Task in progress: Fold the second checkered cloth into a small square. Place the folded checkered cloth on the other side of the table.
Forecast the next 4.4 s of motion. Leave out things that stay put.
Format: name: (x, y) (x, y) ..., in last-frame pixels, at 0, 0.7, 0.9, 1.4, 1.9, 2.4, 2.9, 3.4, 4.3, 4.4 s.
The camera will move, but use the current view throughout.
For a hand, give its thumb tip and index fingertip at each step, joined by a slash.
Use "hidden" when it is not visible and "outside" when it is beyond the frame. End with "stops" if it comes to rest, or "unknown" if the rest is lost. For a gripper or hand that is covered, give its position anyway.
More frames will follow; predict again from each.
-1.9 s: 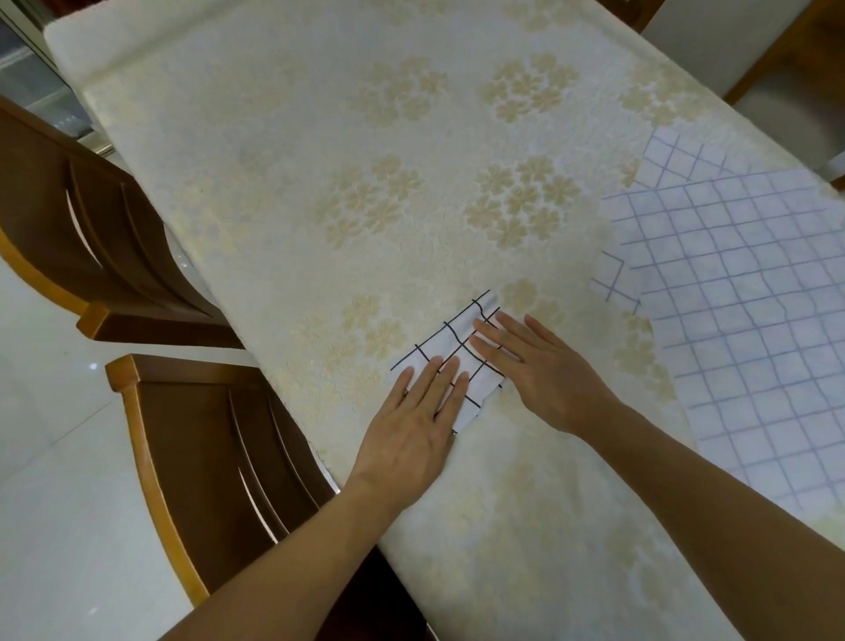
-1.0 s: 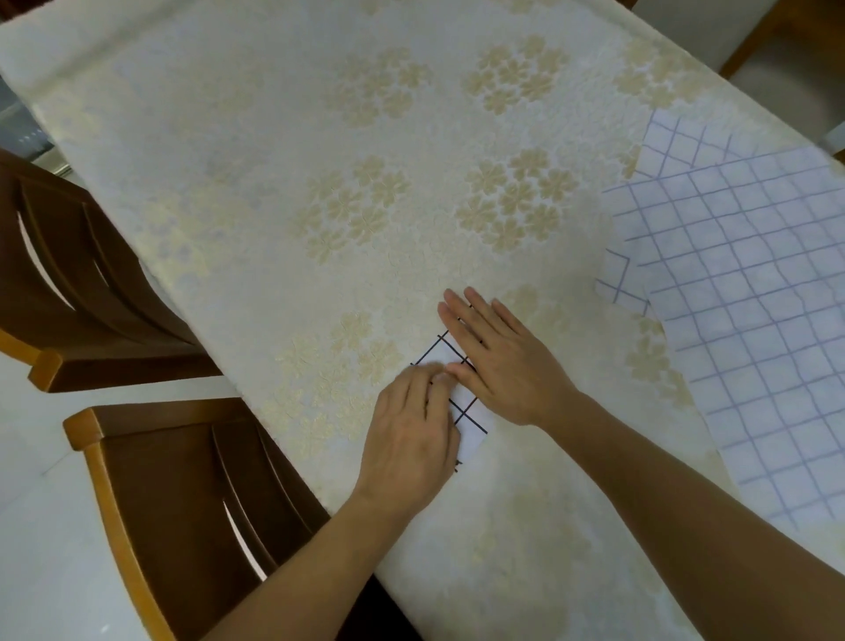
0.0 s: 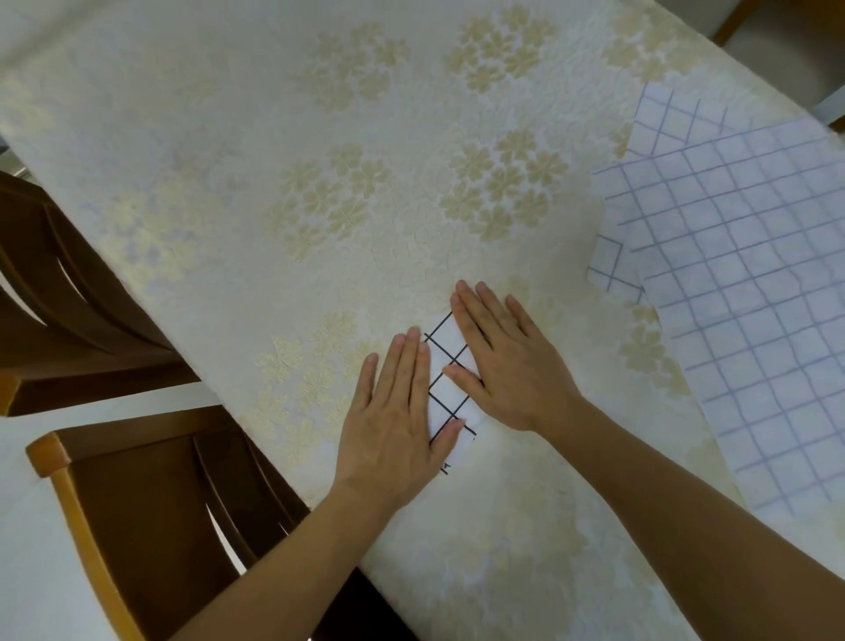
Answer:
small folded checkered cloth: (450, 386) (450, 384) (451, 379) (448, 382) (455, 394) (549, 500) outside outside outside outside
left hand: (453, 413)/(415, 347) (458, 423)/(415, 357) (430, 404)/(383, 353) (396, 398)/(367, 385) (398, 385)/(394, 376) (459, 437)/(478, 473) (560, 555)/(532, 621) outside outside outside
right hand: (451, 361)/(464, 297) (451, 361)/(467, 296) (485, 343)/(497, 287) (483, 333)/(506, 317) (502, 352)/(523, 348) (638, 497)/(620, 515) outside outside outside outside

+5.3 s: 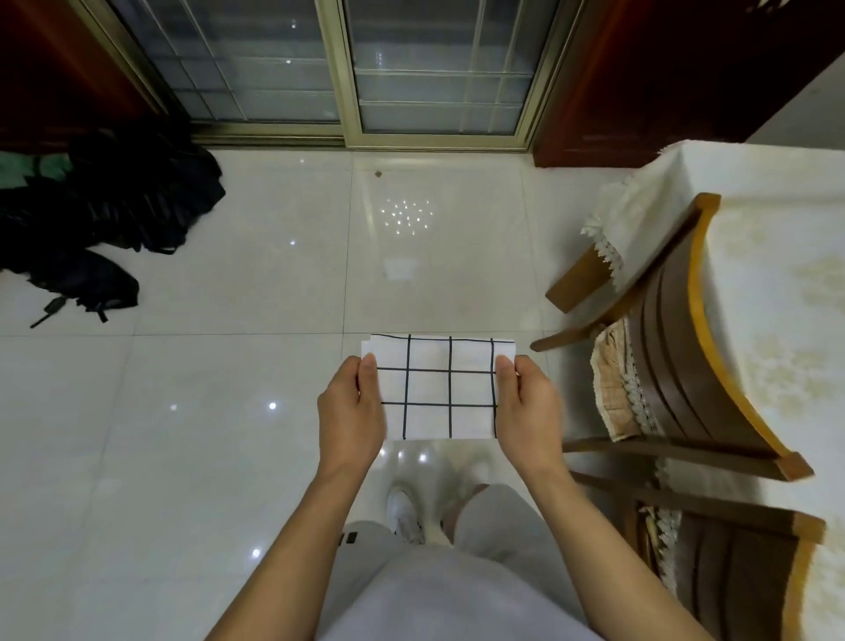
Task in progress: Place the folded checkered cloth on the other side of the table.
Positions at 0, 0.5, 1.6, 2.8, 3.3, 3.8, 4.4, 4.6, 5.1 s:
small folded checkered cloth: (440, 387) (475, 174) outside outside outside outside outside outside outside
left hand: (365, 356)/(364, 397) (416, 152)/(418, 177) outside outside outside outside outside outside outside
right hand: (506, 359)/(504, 396) (526, 168)/(521, 197) outside outside outside outside outside outside outside

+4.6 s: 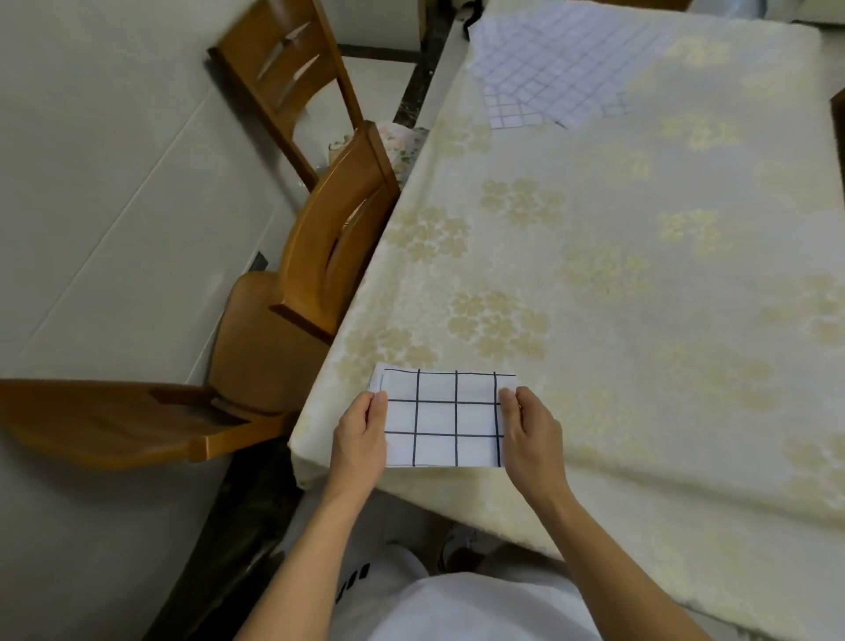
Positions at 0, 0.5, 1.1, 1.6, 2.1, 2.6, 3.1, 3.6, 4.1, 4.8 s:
small folded checkered cloth: (445, 419) (440, 392) (426, 408) stops
left hand: (381, 395)/(390, 421) (389, 372)/(393, 383) (380, 381)/(375, 378) (379, 385)/(374, 383) (375, 380)/(365, 381) (415, 335)/(419, 309) (456, 367)/(464, 332) (482, 423)/(496, 390) (612, 555)/(633, 519) outside
right hand: (508, 392)/(507, 425) (493, 375)/(493, 391) (466, 404)/(467, 419) (466, 409)/(469, 422) (475, 402)/(485, 414) (513, 368)/(529, 350) (545, 419)/(572, 384) (555, 480)/(594, 447) outside outside

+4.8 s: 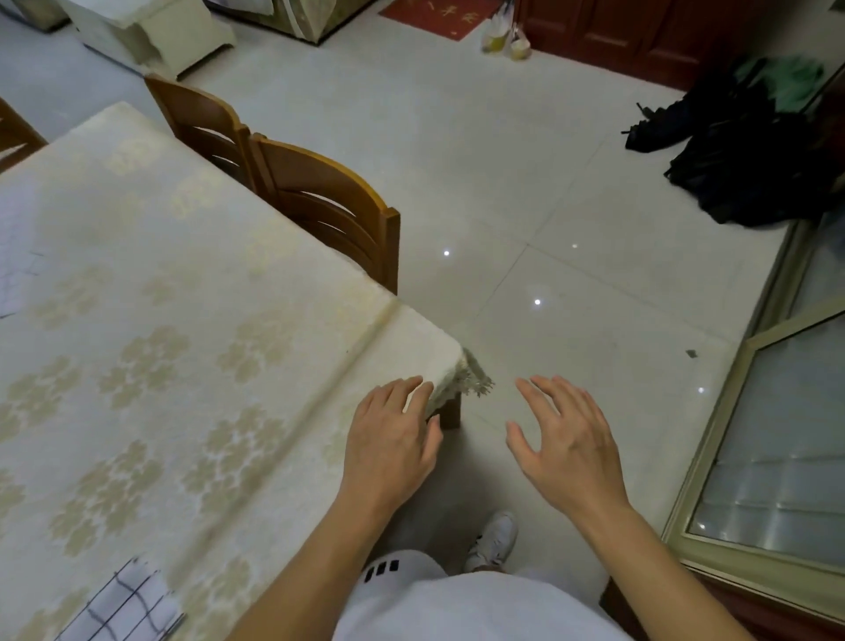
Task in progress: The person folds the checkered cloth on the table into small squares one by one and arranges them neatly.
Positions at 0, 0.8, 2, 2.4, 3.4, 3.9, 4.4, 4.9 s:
left hand: (433, 419)/(424, 390) (507, 257)/(497, 240) (455, 39)/(435, 37) (410, 33)/(391, 37) (252, 35)/(239, 43) (194, 9)/(182, 15) (151, 15)/(141, 24) (49, 27)/(41, 40)
right hand: (516, 427)/(526, 391) (572, 260)/(574, 247) (494, 17)/(484, 16) (442, 10)/(431, 10) (273, 12)/(264, 14) outside outside/(150, 4) (62, 14)/(51, 21)

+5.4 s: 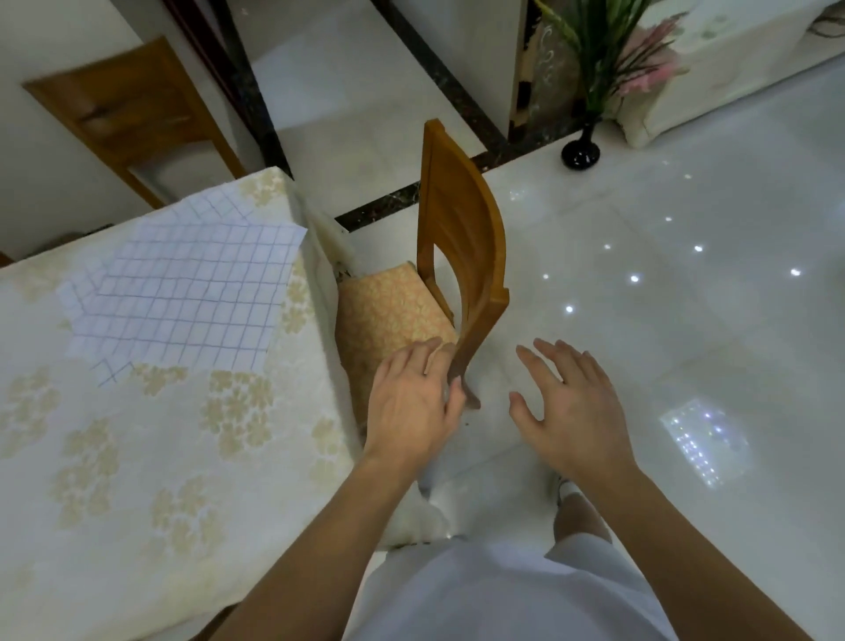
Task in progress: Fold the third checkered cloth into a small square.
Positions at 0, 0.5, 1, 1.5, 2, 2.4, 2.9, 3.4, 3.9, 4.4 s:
left hand: (454, 378)/(444, 351) (543, 243)/(520, 226) (525, 145)/(502, 145) (424, 88)/(403, 98) (342, 115)/(323, 127) (297, 101)/(287, 127) (263, 143)/(253, 163) (237, 205)/(227, 229) (234, 216)/(225, 251) (245, 222)/(231, 244)
right hand: (515, 397)/(527, 358) (613, 236)/(598, 216) (585, 144)/(572, 137) (464, 68)/(449, 68) (357, 83)/(338, 93) (305, 75)/(286, 86) (259, 114)/(241, 130) (203, 167)/(193, 189) (190, 217)/(181, 245) (201, 219)/(193, 243)

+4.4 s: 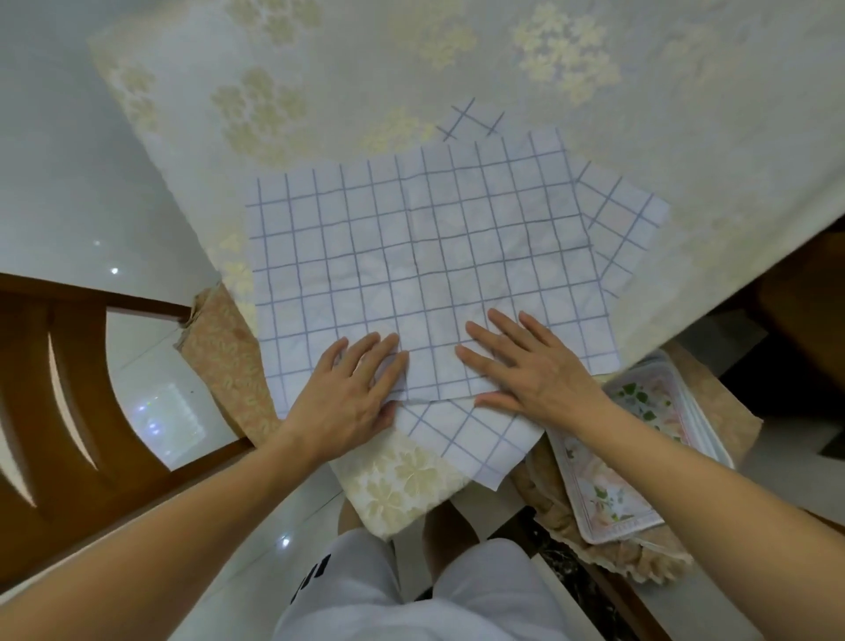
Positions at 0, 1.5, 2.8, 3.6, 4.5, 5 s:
white checkered cloth: (425, 271) (418, 382) (414, 323) (411, 315) (413, 313) (418, 312)
left hand: (388, 402)/(393, 353) (302, 531)/(324, 489) (309, 263)/(318, 250) (367, 334)/(357, 289) (379, 317)/(364, 271) (346, 307)/(324, 258)
right hand: (477, 393)/(465, 342) (559, 501)/(528, 457) (491, 244)/(482, 228) (494, 289)/(506, 243) (479, 288)/(503, 233) (467, 281)/(499, 225)

